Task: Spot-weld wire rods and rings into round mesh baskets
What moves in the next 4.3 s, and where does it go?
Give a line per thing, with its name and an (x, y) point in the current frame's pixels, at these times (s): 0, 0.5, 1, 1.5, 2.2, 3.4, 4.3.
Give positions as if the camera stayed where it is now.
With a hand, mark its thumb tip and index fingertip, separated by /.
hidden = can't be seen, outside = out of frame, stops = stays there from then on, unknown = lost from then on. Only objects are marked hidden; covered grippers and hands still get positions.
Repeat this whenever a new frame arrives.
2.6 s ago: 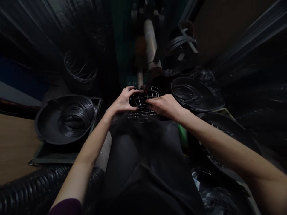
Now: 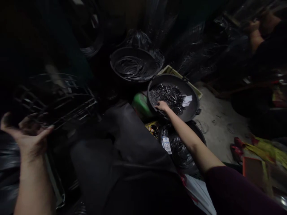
round wire mesh basket: (65, 108) (78, 124) (81, 123) (70, 114) (69, 115) (62, 104) (70, 117)
short wire rod: hidden (129, 123) (84, 126) (67, 110) (66, 107) hidden hidden
right hand: (156, 107)/(157, 105) (134, 120)/(137, 117) (87, 131)/(83, 125) (75, 118)/(74, 115) (74, 111)/(72, 107) (126, 126)/(128, 127) (79, 121)/(73, 118)

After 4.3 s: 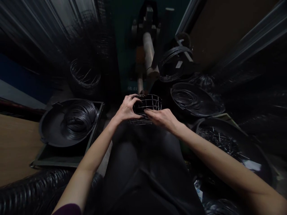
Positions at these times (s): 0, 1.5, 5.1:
round wire mesh basket: (145, 110) (142, 103) hidden
left hand: (141, 116)/(141, 103) (139, 103)/(139, 89) (109, 153)/(108, 143)
right hand: (150, 115)/(144, 111) (150, 100)/(150, 100) (164, 125)/(163, 123)

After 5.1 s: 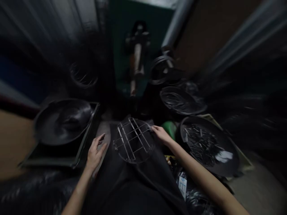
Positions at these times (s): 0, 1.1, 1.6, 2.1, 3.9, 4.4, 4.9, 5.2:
round wire grid basket frame: (133, 140) (137, 135) (139, 131) (140, 133) (140, 133) (140, 133) (140, 133) (143, 134)
large wire ring: hidden (162, 72) (142, 132) (141, 134) (140, 133) (140, 133) (140, 133) (143, 134)
thin wire ring: hidden hidden hidden hidden hidden hidden (160, 112) (144, 133)
left hand: (105, 144)/(104, 136) (122, 119)/(123, 115) (123, 126)/(123, 119) (128, 131)/(123, 123) unknown
right hand: (155, 120)/(155, 119) (182, 70)/(175, 73) (143, 113)/(140, 112) (142, 117)/(138, 114) unknown

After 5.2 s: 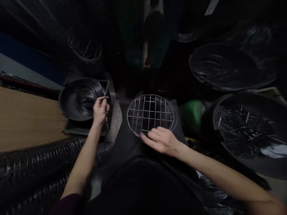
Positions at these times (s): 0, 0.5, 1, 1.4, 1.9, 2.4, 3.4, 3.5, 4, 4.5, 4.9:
round wire grid basket frame: (152, 116) (151, 117) (153, 119) (161, 114) (158, 115) (154, 118) (155, 117) (156, 117) (156, 116) (156, 116) (144, 115)
thin wire ring: (92, 105) (150, 117) hidden hidden hidden hidden hidden hidden hidden hidden hidden
left hand: (111, 98)/(111, 97) (138, 100)/(141, 99) (138, 104)/(141, 99) (140, 105)/(142, 101) (137, 104)/(140, 100) (137, 104)/(140, 98) (135, 107)/(137, 98) (138, 104)/(140, 97) (142, 103)/(145, 98) (141, 104)/(144, 99) (139, 102)/(139, 97)
right hand: (145, 136)/(141, 136) (180, 123)/(176, 119) (170, 125)/(172, 118) (169, 136)/(173, 128) (156, 141)/(172, 128) (174, 124)/(176, 117) (173, 125)/(176, 116) (173, 124)/(175, 115) (172, 124)/(174, 117) (156, 143)/(172, 130) (188, 136)/(195, 126)

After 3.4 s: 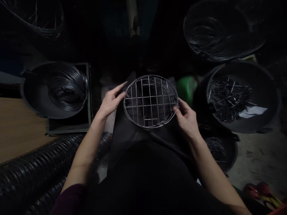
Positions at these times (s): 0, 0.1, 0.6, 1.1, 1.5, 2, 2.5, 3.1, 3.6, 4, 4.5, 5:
round wire grid basket frame: (151, 101) (151, 101) (151, 99) (151, 101) (139, 101) (134, 101) (148, 84) (153, 87) (153, 90) (147, 77) (142, 57) (142, 50)
short wire rod: hidden hidden hidden hidden hidden hidden hidden hidden (166, 97) (145, 74) (141, 46) (138, 36)
left hand: (128, 92)/(128, 81) (131, 88)/(131, 80) (135, 86)/(137, 80) (135, 88)/(137, 81) (132, 86)/(130, 79) (134, 82)/(135, 71) (144, 94)/(158, 62) (150, 100)/(153, 67) (149, 101)/(155, 79) (139, 87)/(140, 60) (133, 69)/(131, 36) (132, 63)/(129, 27)
right hand: (172, 106)/(174, 96) (172, 106)/(173, 96) (171, 106)/(171, 98) (155, 127)/(170, 112) (188, 115)/(193, 103) (207, 90)/(210, 91) (217, 89)/(215, 87) (213, 82)/(213, 89) (168, 100)/(165, 99) (147, 86)/(142, 80) (143, 64)/(136, 58) (142, 56)/(136, 50)

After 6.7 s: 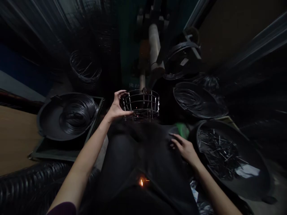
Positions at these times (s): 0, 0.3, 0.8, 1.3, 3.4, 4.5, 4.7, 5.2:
round wire grid basket frame: (139, 106) (145, 110) (147, 105) (145, 104) (141, 91) (146, 115) (145, 109) (146, 103)
left hand: (135, 111)/(125, 91) (141, 118)/(143, 103) (142, 112)/(143, 97) (142, 108)/(141, 94) (132, 107)/(124, 85) (141, 123)/(142, 108) (141, 118)/(141, 103) (142, 110)/(142, 95)
right hand: (171, 138)/(167, 132) (149, 116)/(147, 115) (150, 111)/(145, 107) (150, 107)/(146, 103) (201, 132)/(204, 132) (148, 123)/(145, 115) (148, 117)/(143, 111) (148, 109)/(144, 104)

